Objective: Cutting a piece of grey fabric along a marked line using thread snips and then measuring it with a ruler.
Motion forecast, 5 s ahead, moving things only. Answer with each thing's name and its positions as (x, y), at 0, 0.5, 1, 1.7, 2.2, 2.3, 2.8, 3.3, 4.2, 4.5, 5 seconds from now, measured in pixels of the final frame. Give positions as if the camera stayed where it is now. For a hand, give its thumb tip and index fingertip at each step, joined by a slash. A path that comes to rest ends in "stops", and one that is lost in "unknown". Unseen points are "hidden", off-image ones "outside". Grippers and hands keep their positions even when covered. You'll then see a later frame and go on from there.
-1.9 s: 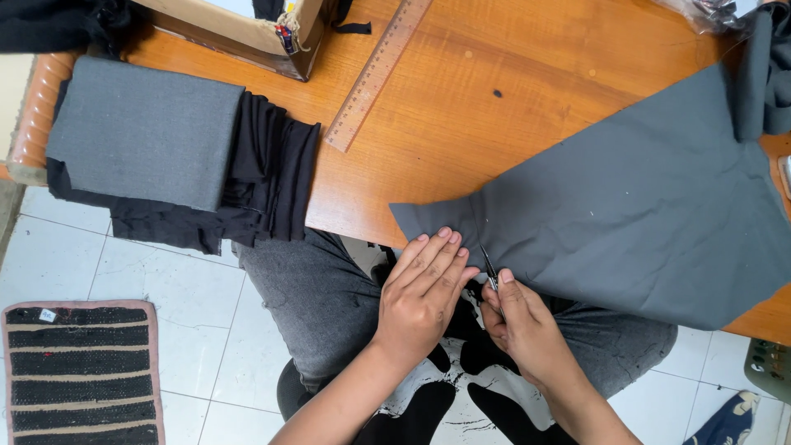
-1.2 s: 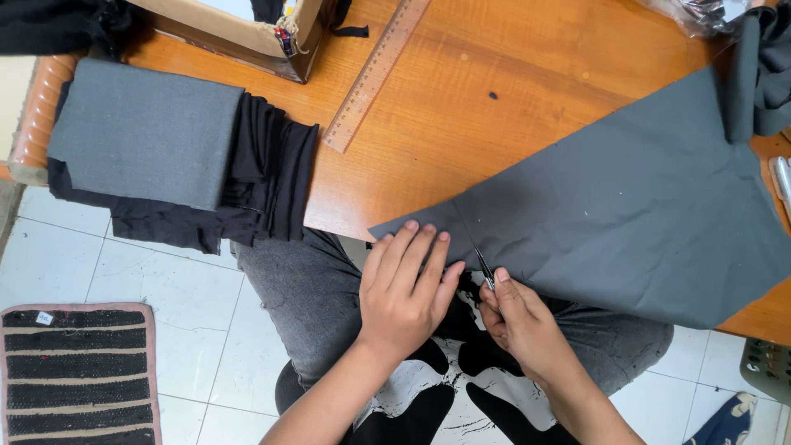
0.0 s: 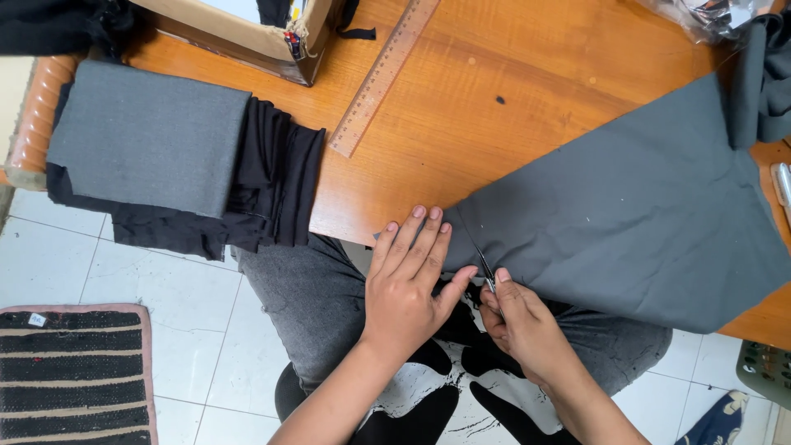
large grey fabric piece: (622, 216) (638, 220) (664, 219) (652, 208) (653, 214) (647, 212) (643, 212) (644, 213) (641, 212) stops
thread snips: (487, 272) (607, 248) (583, 272) (502, 281) (492, 294) (489, 293) (487, 293) (484, 290) (483, 286) (483, 281) (482, 278)
left hand: (475, 265)/(450, 224) (473, 269)/(451, 226) (491, 271)/(462, 218) (493, 274)/(458, 215) (475, 274)/(460, 237) (476, 278)/(458, 236) (469, 265)/(457, 234) stops
right hand: (500, 269)/(494, 312) (624, 240)/(596, 274) (592, 263)/(574, 290) (513, 274)/(507, 316) (505, 290)/(495, 330) (502, 291)/(493, 331) (497, 289)/(487, 330) (494, 287)/(486, 329) (493, 282)/(485, 323) stops

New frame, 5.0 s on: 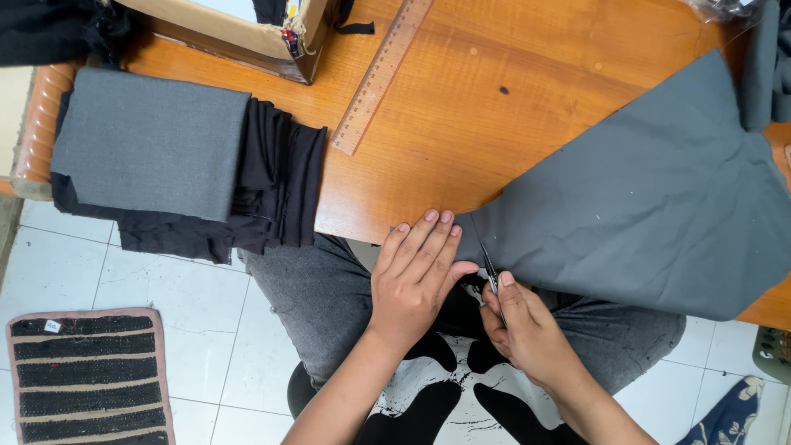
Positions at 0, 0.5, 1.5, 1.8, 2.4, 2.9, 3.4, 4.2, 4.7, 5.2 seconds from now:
thread snips: (491, 272) (490, 269) (488, 262) (487, 262) (485, 283) (483, 281) (481, 281) stops
left hand: (480, 260)/(460, 229) (480, 260)/(460, 229) (479, 261)/(461, 229) (478, 261)/(460, 229) (461, 262)/(455, 251) stops
right hand: (503, 272)/(495, 315) (503, 269)/(495, 313) (500, 259)/(493, 307) (500, 260)/(494, 306) (496, 280)/(492, 324) (496, 276)/(494, 320) (492, 276)/(489, 318) (494, 275)/(490, 317) (494, 279)/(497, 321) (489, 279)/(489, 321)

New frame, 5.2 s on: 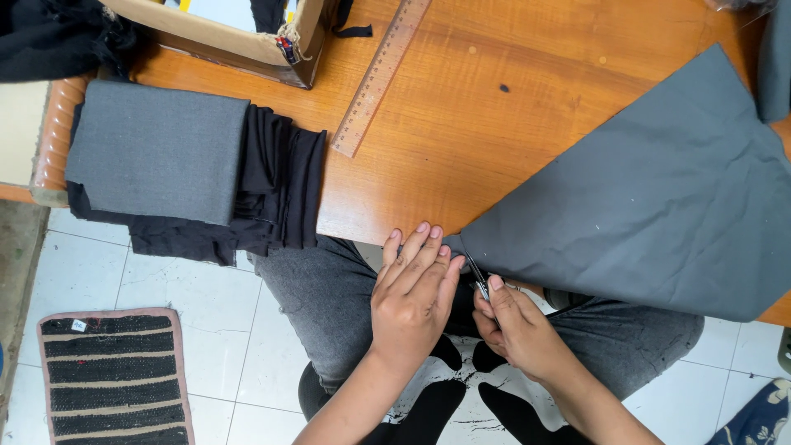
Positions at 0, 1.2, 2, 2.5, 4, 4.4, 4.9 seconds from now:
large grey fabric piece: (649, 203) (649, 204) (646, 203) (647, 205) (654, 209) (663, 208) (623, 157)
thread snips: (478, 278) (474, 272) (474, 272) (474, 274) (489, 280) (706, 247) (709, 150)
grey fabric offcut strip: hidden hidden hidden hidden (448, 246) (431, 247) (379, 232)
left hand: (464, 259)/(451, 252) (462, 260)/(450, 252) (459, 256)/(449, 255) (458, 257)/(448, 256) (453, 255)/(447, 257) (420, 236)/(417, 238) (306, 161)/(313, 162)
right hand: (490, 278)/(491, 320) (486, 268)/(483, 313) (488, 268)/(484, 310) (486, 271)/(487, 313) (503, 268)/(499, 318) (641, 259)/(700, 268) (672, 135)/(691, 161)

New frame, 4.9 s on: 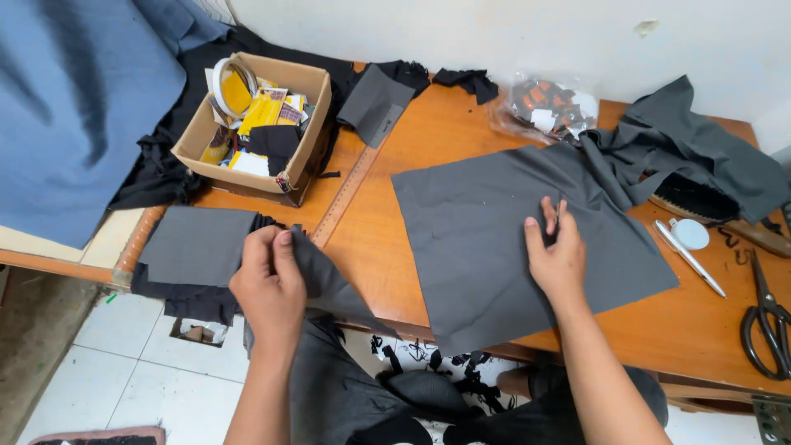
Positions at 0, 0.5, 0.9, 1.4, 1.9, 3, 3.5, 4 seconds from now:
large grey fabric piece: (513, 241) (515, 252) (496, 265) stops
thread snips: (555, 230) (598, 326) (583, 369) (425, 429) (496, 383) hidden hidden hidden
grey fabric offcut strip: (324, 278) (287, 295) (286, 298) (343, 409) (387, 373) hidden hidden hidden
left hand: (281, 234)/(286, 236) (207, 271)/(192, 257) (222, 276)/(212, 258) (307, 385)/(302, 365) (304, 383)/(299, 376) unknown
right hand: (530, 223)/(548, 238) (569, 330)/(602, 297) (541, 362)/(579, 382) (396, 433)/(410, 430) (463, 392)/(492, 400) (538, 362)/(539, 354) (529, 363)/(528, 361) (524, 344)/(520, 345)

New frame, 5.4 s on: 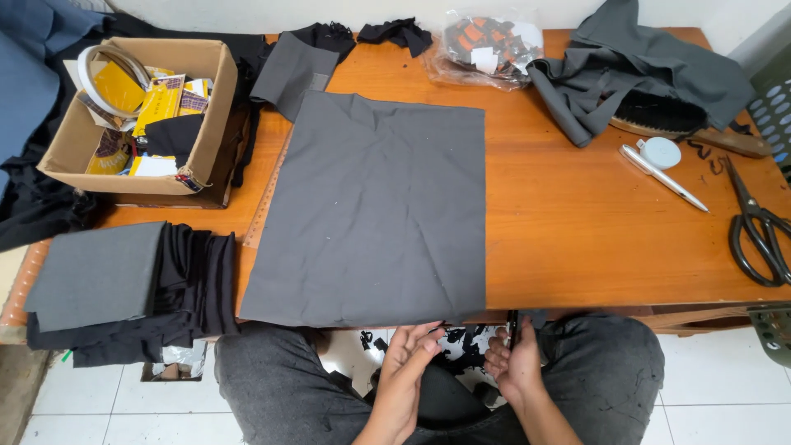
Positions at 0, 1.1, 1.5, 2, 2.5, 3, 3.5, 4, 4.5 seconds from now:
large grey fabric piece: (377, 213) (393, 231) (403, 241) (407, 252) (408, 246) (370, 181) (372, 181) (377, 185) (441, 199)
thread snips: (513, 329) (521, 406) (530, 401) (564, 392) (585, 381) (579, 306) (602, 273) (621, 246) (630, 219)
left hand: (433, 344)/(427, 332) (510, 362)/(498, 366) (522, 361)/(516, 386) (525, 379)/(511, 420) (497, 294)/(479, 252) (405, 151)/(386, 110) (415, 169)/(393, 116) (422, 182)/(400, 119) (491, 226)/(471, 156)
right hand: (523, 315)/(505, 337) (531, 390)/(503, 417) (536, 381)/(511, 405) (533, 386)/(533, 391) (529, 369)/(560, 387) (552, 291)/(573, 309) (500, 314)/(526, 321) (608, 253)/(632, 260) (618, 248)/(612, 203)

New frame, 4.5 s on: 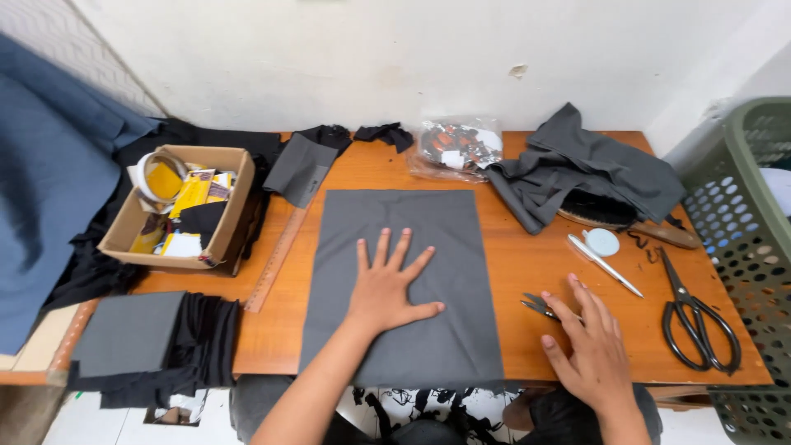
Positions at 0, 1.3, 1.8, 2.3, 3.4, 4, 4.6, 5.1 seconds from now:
large grey fabric piece: (402, 284) (390, 282) (370, 283) (358, 265) (359, 278) stops
clear plastic ruler: (279, 252) (280, 271) (185, 384) (287, 324) (438, 291) (434, 263) (419, 240) (421, 239)
left hand: (443, 307)/(433, 247) (268, 334)/(270, 325) (201, 424)/(213, 406) (346, 369)/(337, 358) (428, 304)/(418, 261) (422, 283)/(414, 241) stops
right hand: (543, 334)/(543, 293) (467, 371)/(462, 348) (390, 267)/(377, 239) (412, 351)/(403, 325) (482, 389)/(480, 363) (453, 382)/(459, 338) (435, 348)/(449, 309) (429, 342)/(446, 303)

